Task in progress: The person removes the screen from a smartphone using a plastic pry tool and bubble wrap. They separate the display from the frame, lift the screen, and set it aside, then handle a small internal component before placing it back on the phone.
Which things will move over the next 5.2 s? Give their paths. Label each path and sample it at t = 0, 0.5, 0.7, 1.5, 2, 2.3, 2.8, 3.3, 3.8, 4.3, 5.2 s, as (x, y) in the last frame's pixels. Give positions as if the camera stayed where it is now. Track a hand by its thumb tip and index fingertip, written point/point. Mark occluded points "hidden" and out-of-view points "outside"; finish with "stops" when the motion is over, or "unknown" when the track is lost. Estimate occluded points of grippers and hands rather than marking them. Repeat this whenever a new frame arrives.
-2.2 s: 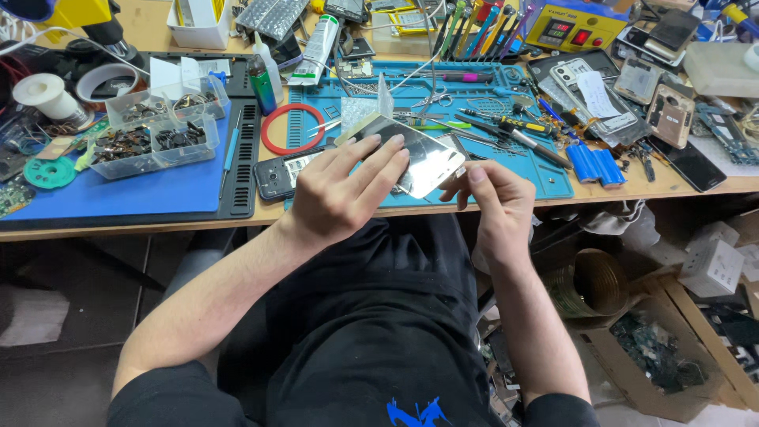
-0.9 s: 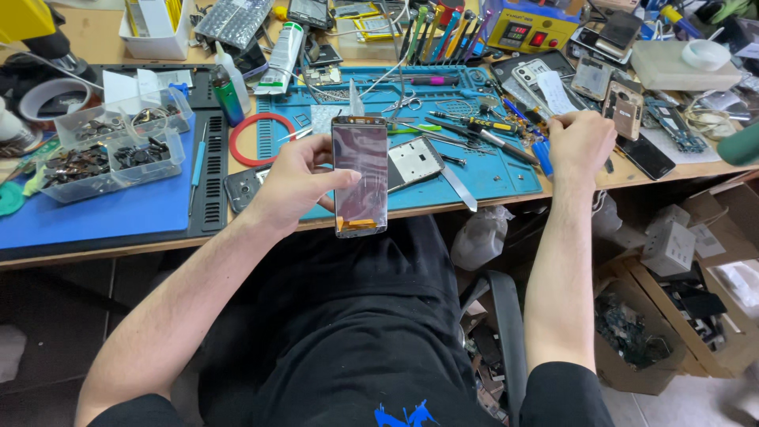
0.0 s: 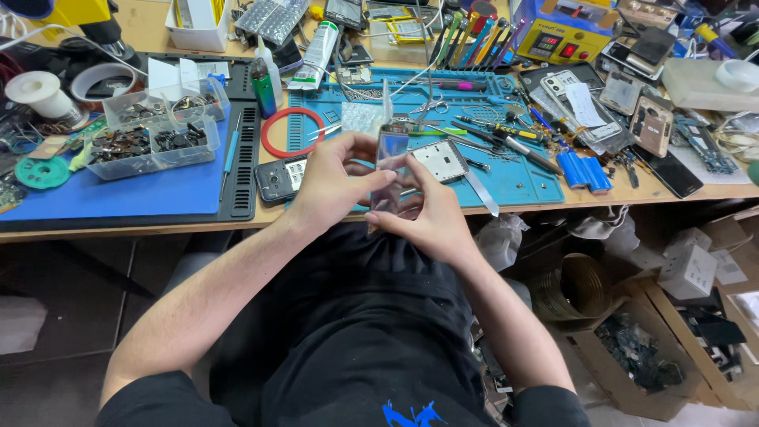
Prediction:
cracked smartphone screen: (389, 176) (440, 192) (454, 185) (541, 148) (448, 163) (450, 170) (460, 174) (570, 155) (754, 270) hidden hidden
left hand: (391, 176)/(385, 151) (388, 162)/(398, 161) (379, 165)/(394, 160) (395, 181)/(399, 171) (417, 216)/(429, 170) (429, 231)/(435, 191) (428, 223)/(432, 236) (431, 249)/(423, 263) (407, 285)/(417, 268) (400, 187)/(394, 187) (382, 187)/(382, 173)
right hand: (374, 219)/(395, 162) (470, 240)/(402, 163) (491, 226)/(414, 158) (536, 162)/(532, 129) (425, 197)/(458, 146) (459, 176)/(461, 151) (472, 176)/(471, 154) (560, 185)/(612, 167) (756, 275)/outside (718, 258)/(729, 257) (424, 183)/(424, 187)

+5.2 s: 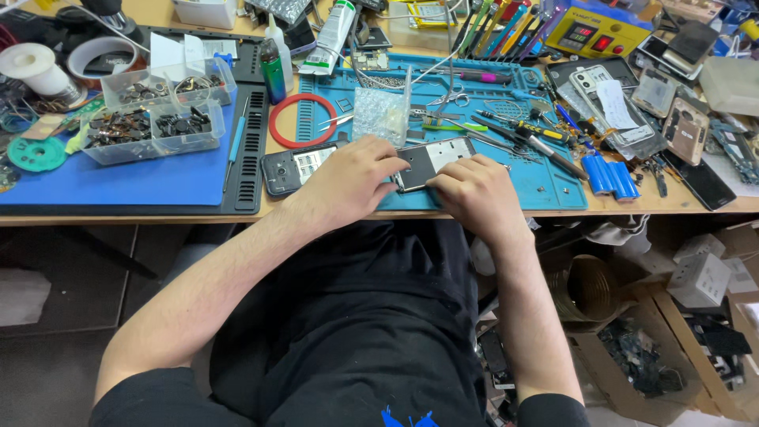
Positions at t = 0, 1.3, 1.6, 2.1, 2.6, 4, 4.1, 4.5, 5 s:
left hand: (394, 186)/(396, 171) (396, 182)/(383, 173) (404, 191)/(395, 186) (372, 184)/(391, 177) (391, 199)/(389, 188) (395, 177)/(393, 182) (395, 178)/(392, 181) (393, 176)/(390, 177) (392, 153)/(388, 156)
right hand: (439, 184)/(439, 188) (401, 197)/(395, 176) (396, 193)/(400, 186) (400, 189)/(403, 190) (403, 181)/(408, 181) (402, 193)/(407, 190) (401, 189)/(405, 188) (401, 176)/(407, 174) (401, 177)/(408, 175)

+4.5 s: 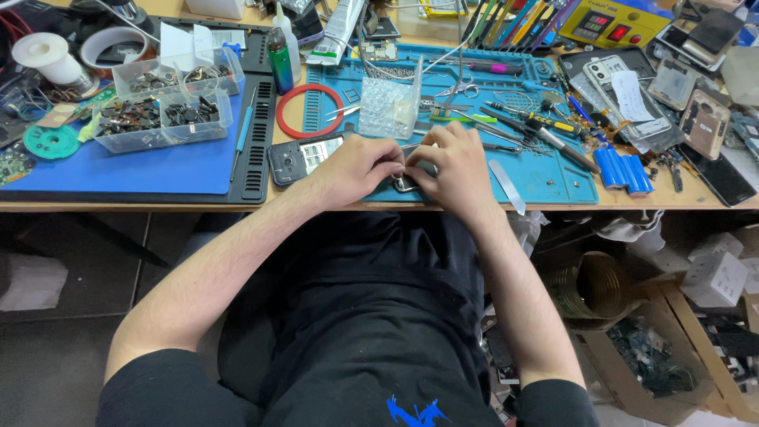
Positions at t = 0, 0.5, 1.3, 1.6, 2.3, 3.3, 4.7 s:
tiny dark phone component: hidden hidden (420, 180) (512, 147) (431, 190) hidden hidden
left hand: (402, 167)/(398, 168) (400, 144)/(396, 146) (412, 182)/(410, 141) (422, 165)/(422, 163) (428, 198)/(420, 162) (424, 221)/(447, 172) (406, 184)/(406, 173)
right hand: (409, 168)/(415, 165) (409, 168)/(416, 166) (427, 174)/(435, 178) (516, 144)/(513, 144) (434, 193)/(445, 189) (550, 207)/(543, 189) (466, 190)/(464, 166)

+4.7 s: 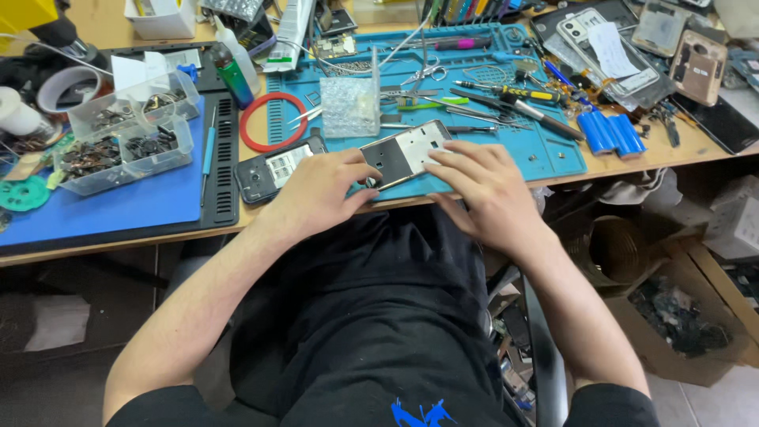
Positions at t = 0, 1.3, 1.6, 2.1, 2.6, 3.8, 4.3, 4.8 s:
left hand: (373, 192)/(372, 180) (362, 186)/(357, 183) (391, 208)/(383, 193) (424, 260)/(444, 236) (424, 286)/(444, 253) (398, 190)/(392, 165) stops
right hand: (432, 190)/(425, 167) (388, 194)/(387, 166) (432, 184)/(441, 159) (439, 255)/(432, 252) (605, 241)/(614, 248) (408, 170)/(408, 164) (415, 159)/(426, 158) (460, 133)/(469, 133)

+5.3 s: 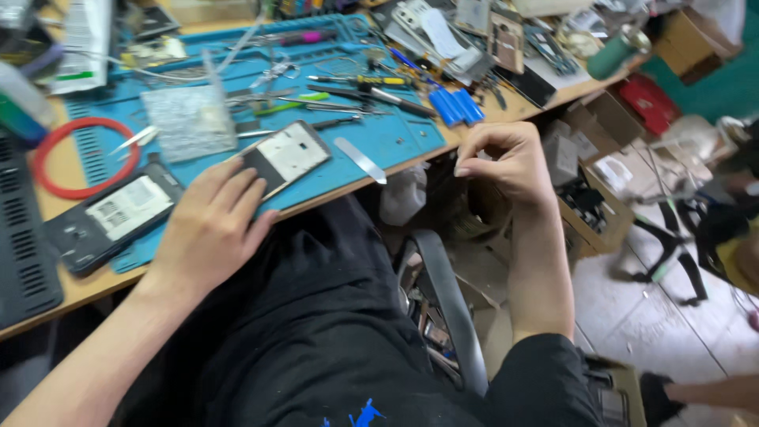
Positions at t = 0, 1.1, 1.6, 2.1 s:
gold-edged phone frame with silver and black plate: (282, 160) (285, 143) (263, 169) (238, 131)
left hand: (278, 210)/(263, 180) (253, 168)/(256, 161) (216, 143)/(235, 154) (218, 162)/(216, 142)
right hand: (449, 173)/(463, 167) (396, 164)/(392, 135) (305, 181)/(269, 117) (252, 189)/(280, 109)

